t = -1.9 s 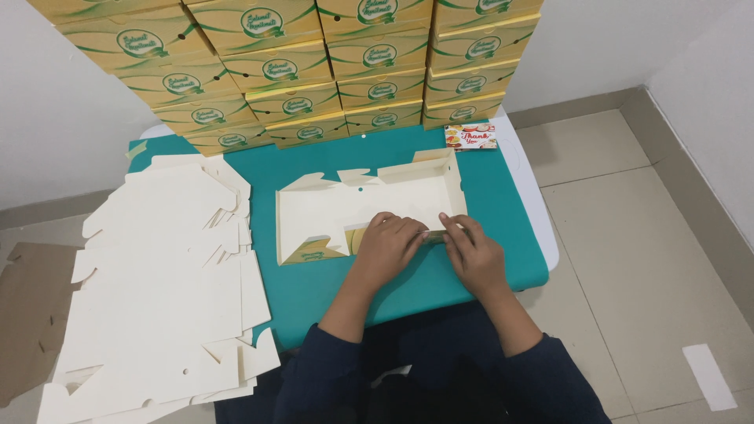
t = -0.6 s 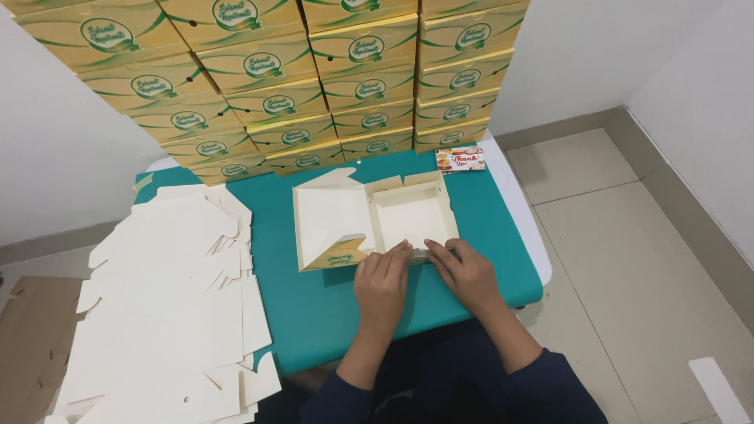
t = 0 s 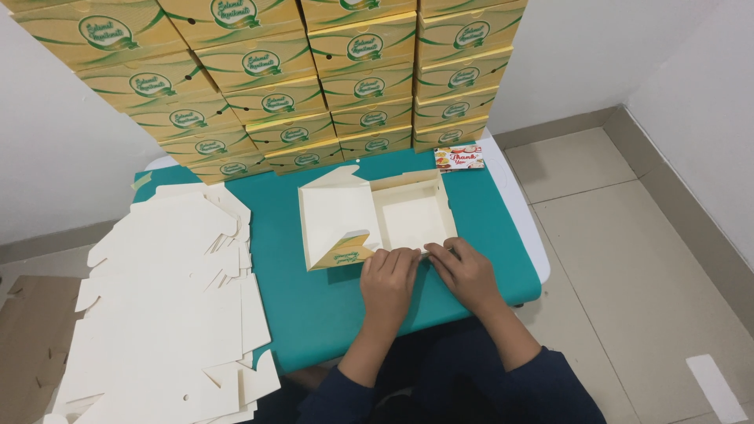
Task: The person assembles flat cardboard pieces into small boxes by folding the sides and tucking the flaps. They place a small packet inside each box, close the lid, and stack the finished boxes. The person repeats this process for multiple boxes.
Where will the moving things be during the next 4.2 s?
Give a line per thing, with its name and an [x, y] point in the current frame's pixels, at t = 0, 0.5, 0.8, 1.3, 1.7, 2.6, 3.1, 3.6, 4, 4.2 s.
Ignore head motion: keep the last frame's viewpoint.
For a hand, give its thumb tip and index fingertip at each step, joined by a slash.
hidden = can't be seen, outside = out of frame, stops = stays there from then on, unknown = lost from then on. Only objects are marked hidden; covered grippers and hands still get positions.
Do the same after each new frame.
yellow cardboard snack box: [379, 219] [389, 219] [389, 216] [388, 209] [398, 205] [392, 208] [393, 207] [394, 207] [393, 205] [387, 210]
left hand: [417, 255]/[416, 255] [375, 271]/[379, 267] [389, 273]/[372, 245] [371, 275]/[373, 259] [381, 271]/[383, 248] [362, 266]/[362, 263] [366, 267]/[366, 264] [379, 268]/[378, 264] [380, 271]/[376, 260] [320, 235]/[314, 220]
right hand: [432, 256]/[429, 246] [480, 241]/[465, 224] [439, 261]/[430, 242] [400, 260]/[391, 252] [417, 249]/[410, 244] [396, 260]/[388, 254] [396, 260]/[389, 255] [396, 262]/[387, 253] [391, 266]/[383, 257] [397, 266]/[393, 263]

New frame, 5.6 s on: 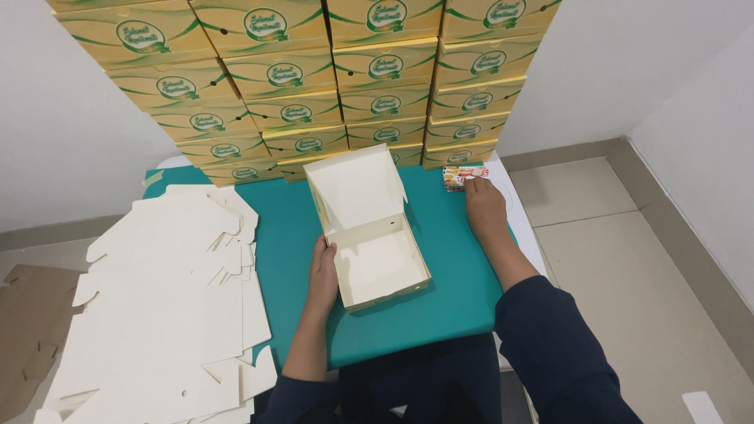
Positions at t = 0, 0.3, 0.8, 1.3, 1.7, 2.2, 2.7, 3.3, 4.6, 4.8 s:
yellow cardboard snack box: [368, 228] [368, 226] [369, 225] [367, 230] [369, 244] [378, 265] [379, 264] [379, 266] [389, 252] [388, 251]
thank-you card: [467, 177] [462, 177] [366, 266] [374, 272] [374, 272] [374, 272] [374, 272] [374, 272] hidden hidden
left hand: [330, 243]/[333, 226] [326, 246]/[330, 230] [328, 245]/[331, 228] [326, 245]/[328, 226] [325, 247]/[321, 219] [338, 260]/[322, 220] [338, 262]/[324, 219] [339, 267]/[325, 220] [350, 282]/[348, 240] [363, 286]/[353, 241]
right hand: [471, 190]/[467, 185] [472, 182]/[471, 181] [380, 269]/[384, 269] [416, 191]/[418, 201] [401, 206]/[402, 184] [416, 247]/[411, 216] [417, 248]/[414, 215] [419, 249]/[415, 216] [432, 257]/[421, 228] [441, 262]/[428, 233]

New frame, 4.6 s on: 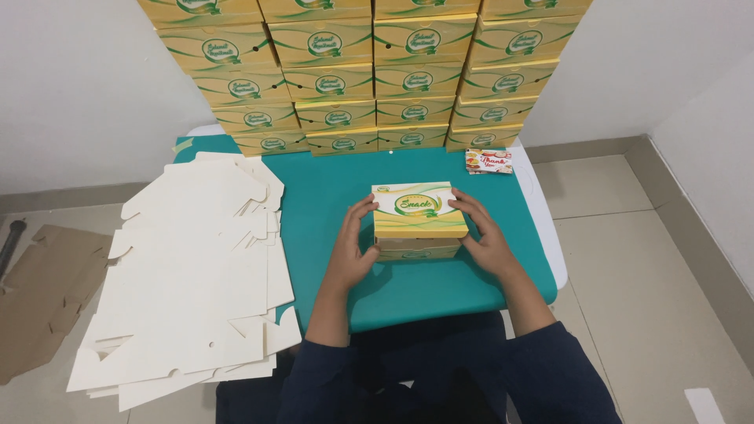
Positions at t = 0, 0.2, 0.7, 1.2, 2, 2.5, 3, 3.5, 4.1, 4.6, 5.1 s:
yellow cardboard snack box: [418, 220] [419, 218] [416, 217] [414, 216] [398, 230] [256, 214] [168, 138] [186, 125] stops
flat cardboard box blank: [194, 265] [194, 265] [194, 265] [194, 265] [194, 265] [194, 265] [194, 265] [194, 265] [189, 269] [175, 288] [220, 313]
left hand: [379, 247]/[380, 206] [393, 249]/[385, 207] [383, 240]/[383, 228] [380, 239]/[375, 224] [362, 271]/[352, 243] [188, 380]/[173, 386] [240, 350]/[235, 348] [234, 356]/[222, 354] [91, 365]/[77, 376] [42, 389]/[61, 400] [145, 394]/[137, 387]
right hand: [458, 230]/[449, 201] [467, 234]/[456, 206] [457, 241]/[448, 228] [458, 236]/[446, 229] [425, 267]/[425, 240] [290, 252]/[282, 210] [197, 154]/[158, 148] [203, 202]/[179, 179] [425, 258]/[422, 221] [442, 260]/[446, 223] [454, 258]/[462, 221]

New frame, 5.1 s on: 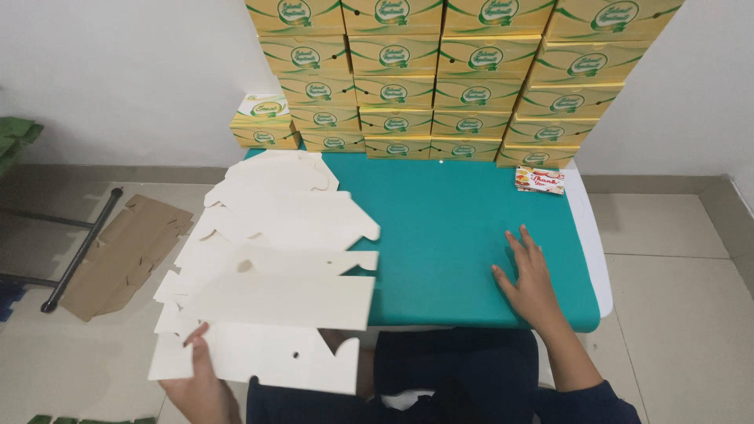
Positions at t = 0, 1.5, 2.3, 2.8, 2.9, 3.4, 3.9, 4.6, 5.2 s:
flat cardboard box blank: [273, 283] [459, 235] [457, 230] [457, 232] [457, 232] [457, 232] [459, 234] [452, 246] [451, 248]
left hand: [206, 338]/[201, 331] [454, 344]/[450, 297] [457, 344]/[447, 299] [455, 351]/[447, 298] [455, 345]/[446, 298] [455, 349]/[446, 298] [454, 347]/[446, 295] [468, 358]/[474, 319] [464, 341]/[453, 289]
right hand: [494, 268]/[506, 234] [473, 284]/[466, 269] [451, 314]/[450, 306] [478, 310]/[473, 304] [457, 307]/[452, 302] [488, 310]/[484, 300] [483, 318]/[468, 294] [482, 279]/[485, 277] [453, 244]/[458, 234]

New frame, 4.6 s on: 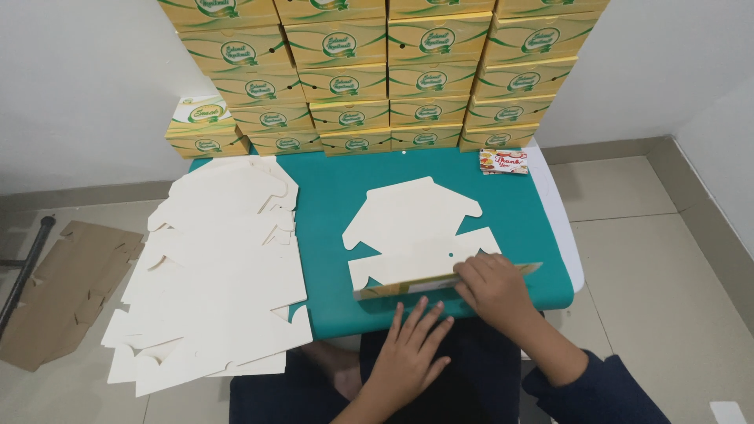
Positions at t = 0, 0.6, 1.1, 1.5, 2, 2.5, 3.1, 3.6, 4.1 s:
left hand: [450, 357]/[452, 317] [445, 337]/[428, 287] [442, 337]/[427, 287] [438, 327]/[428, 289] [381, 295]/[340, 264] [374, 298]/[357, 272] [389, 289]/[366, 275] [433, 341]/[417, 300] [432, 341]/[417, 298]
right hand: [456, 275]/[458, 272] [423, 238]/[427, 227] [461, 289]/[458, 281] [428, 290]/[428, 286] [456, 294]/[484, 250] [480, 296]/[497, 262] [449, 291]/[440, 279] [421, 299]/[420, 293] [478, 295]/[470, 294]

